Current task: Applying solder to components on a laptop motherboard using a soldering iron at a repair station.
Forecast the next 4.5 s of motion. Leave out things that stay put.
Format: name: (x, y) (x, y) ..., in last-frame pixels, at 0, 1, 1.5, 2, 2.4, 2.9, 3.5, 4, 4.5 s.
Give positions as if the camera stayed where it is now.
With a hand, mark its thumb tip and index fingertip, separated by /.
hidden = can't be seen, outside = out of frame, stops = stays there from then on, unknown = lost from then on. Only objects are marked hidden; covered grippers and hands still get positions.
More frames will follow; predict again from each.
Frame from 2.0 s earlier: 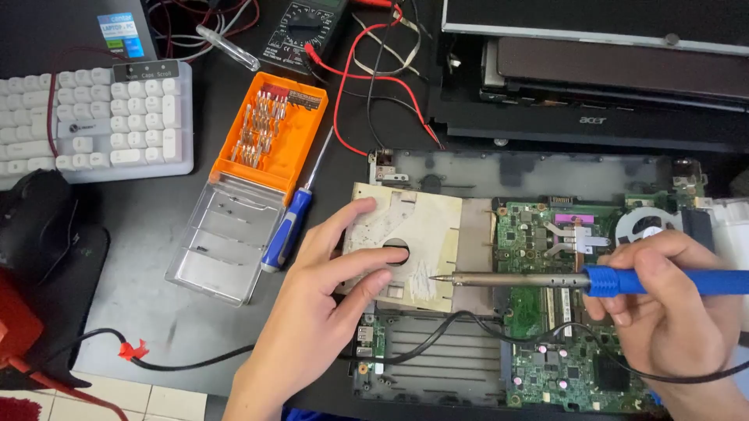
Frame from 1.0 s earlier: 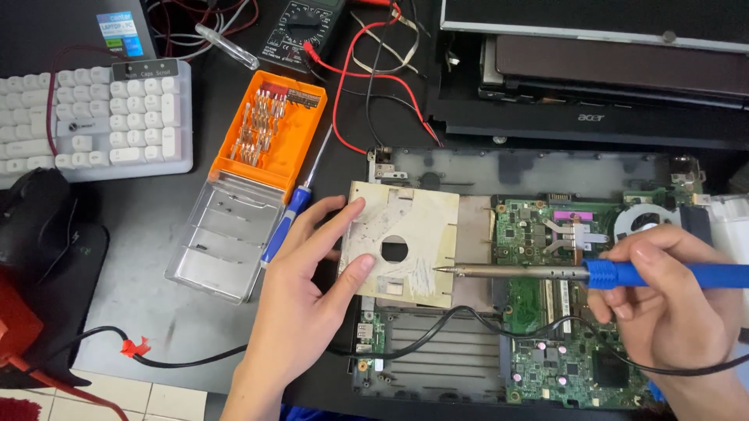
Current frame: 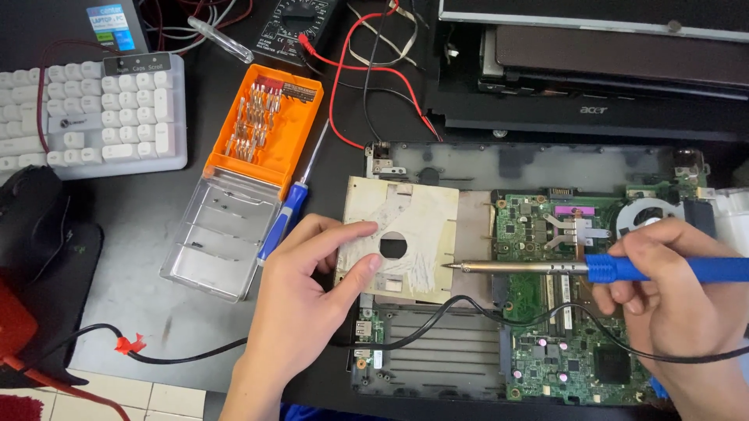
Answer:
blue-handled soldering iron: (602, 269) (602, 259) (604, 251) (602, 250) (601, 251) (601, 256) (605, 249) (602, 260) (597, 270)
right hand: (629, 236)/(615, 258) (633, 226)/(618, 246) (640, 223)/(620, 242) (639, 222)/(622, 245) (634, 223)/(619, 245) (633, 225)/(624, 254) (643, 222)/(633, 246) (633, 228)/(622, 256) (623, 234)/(612, 263)

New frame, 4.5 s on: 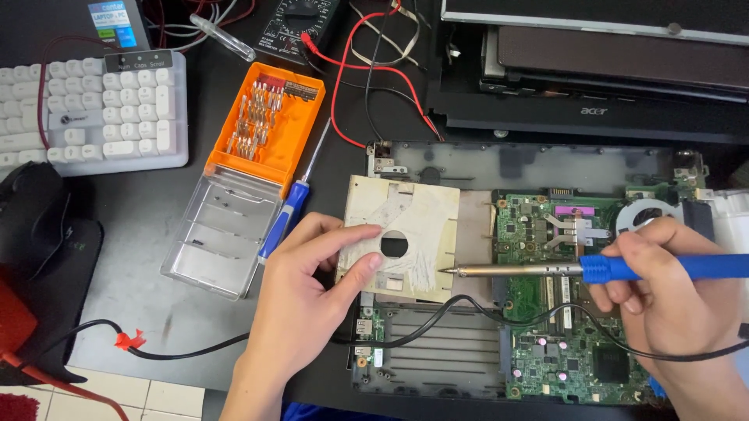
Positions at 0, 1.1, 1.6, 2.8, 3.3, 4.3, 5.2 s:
blue-handled soldering iron: (597, 269) (599, 256) (598, 271) (587, 268) (602, 269) (592, 278) (587, 282)
left hand: (375, 259)/(381, 229) (374, 259)/(324, 179) (376, 260)/(333, 183) stops
right hand: (623, 233)/(612, 262) (633, 226)/(616, 249) (637, 247)/(625, 266) (617, 272)/(641, 252) (644, 289)/(657, 261) (624, 318)/(639, 283) (618, 322)/(633, 290)

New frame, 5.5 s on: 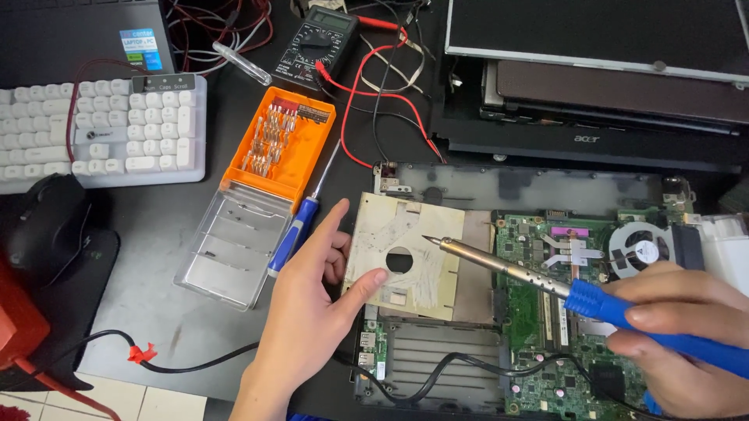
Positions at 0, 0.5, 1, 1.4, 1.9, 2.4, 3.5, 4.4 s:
blue-handled soldering iron: (585, 299) (575, 301) (564, 296) (563, 293) (563, 291) (562, 292) (581, 281) (582, 270)
square metal plate with round hole: (404, 255) (405, 255) (404, 255) (404, 255) (404, 255) (403, 255) (404, 254) (370, 254)
left hand: (380, 273)/(344, 203) (381, 273)/(345, 202) (381, 274)/(346, 204) (378, 272)/(346, 204) (379, 272)/(345, 204) (378, 273)/(346, 205) (380, 274)/(347, 204) (322, 259)/(322, 223)
right hand: (614, 339)/(628, 310) (604, 344)/(615, 310) (589, 330)/(595, 303) (590, 315)/(597, 293) (588, 312)/(597, 290) (588, 315)/(596, 291) (617, 282)/(619, 269) (622, 287)/(608, 251)

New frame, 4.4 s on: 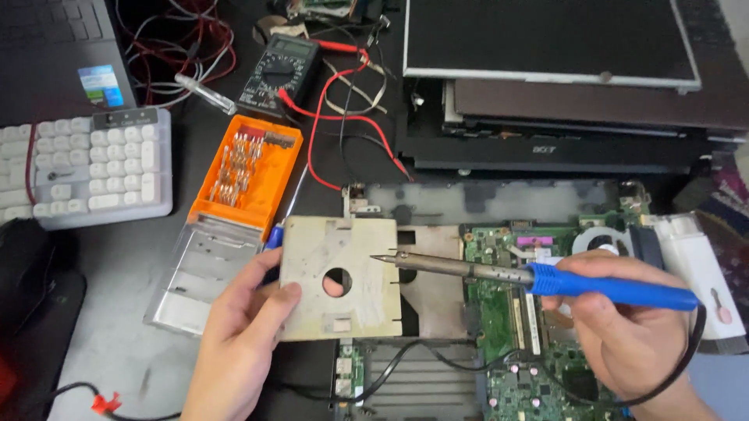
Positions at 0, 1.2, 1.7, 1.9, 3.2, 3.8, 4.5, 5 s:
blue-handled soldering iron: (544, 280) (551, 260) (565, 258) (568, 259) (564, 264) (561, 266) (566, 265) (558, 262)
square metal plate with round hole: (341, 278) (375, 266) (374, 266) (375, 267) (367, 258) (355, 254) (333, 240) (340, 244)
left hand: (292, 289)/(291, 250) (330, 299)/(325, 247) (329, 300)/(327, 247) (330, 301)/(329, 247) (324, 292)/(322, 242) (312, 291)/(309, 240) (296, 280)/(288, 231) (297, 280)/(296, 236)
right hand: (581, 294)/(567, 259) (586, 273)/(576, 248) (606, 267)/(590, 240) (607, 267)/(591, 242) (606, 264)/(587, 246) (602, 265)/(584, 248) (609, 265)/(591, 246) (599, 260)/(583, 243)

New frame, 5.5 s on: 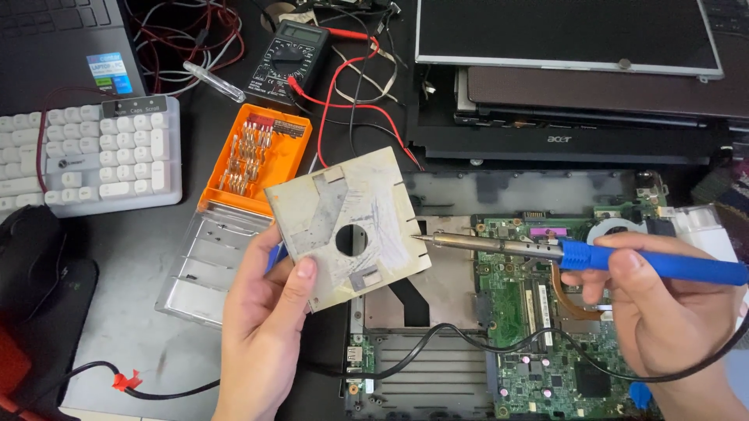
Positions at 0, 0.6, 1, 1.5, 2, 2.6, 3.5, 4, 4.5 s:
square metal plate with round hole: (349, 229) (343, 225) (352, 233) (370, 244) (378, 251) stops
left hand: (307, 264)/(304, 215) (301, 263)/(295, 214) (311, 264)/(309, 219) (327, 268)/(330, 225) (334, 271)/(341, 226) stops

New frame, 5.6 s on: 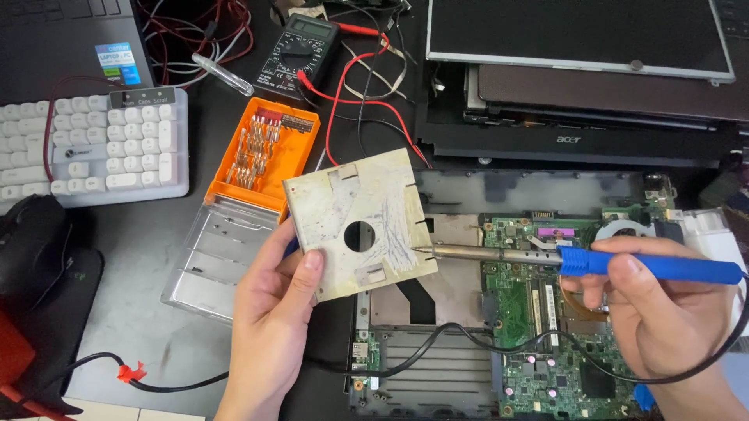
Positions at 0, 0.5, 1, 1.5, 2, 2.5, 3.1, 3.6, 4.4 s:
left hand: (317, 257)/(313, 207) (310, 255)/(308, 208) (309, 256)/(309, 210) (314, 260)/(317, 214) (318, 263)/(322, 216) (316, 263)/(321, 215) (318, 264)/(323, 216) (310, 259)/(313, 213) (300, 256)/(304, 209)
right hand: (614, 259)/(597, 242) (619, 261)/(600, 244) (617, 263)/(599, 243) (614, 282)/(598, 254) (614, 284)/(599, 261) (613, 286)/(597, 260) (612, 288)/(594, 259) (615, 276)/(596, 253) (619, 267)/(606, 250)

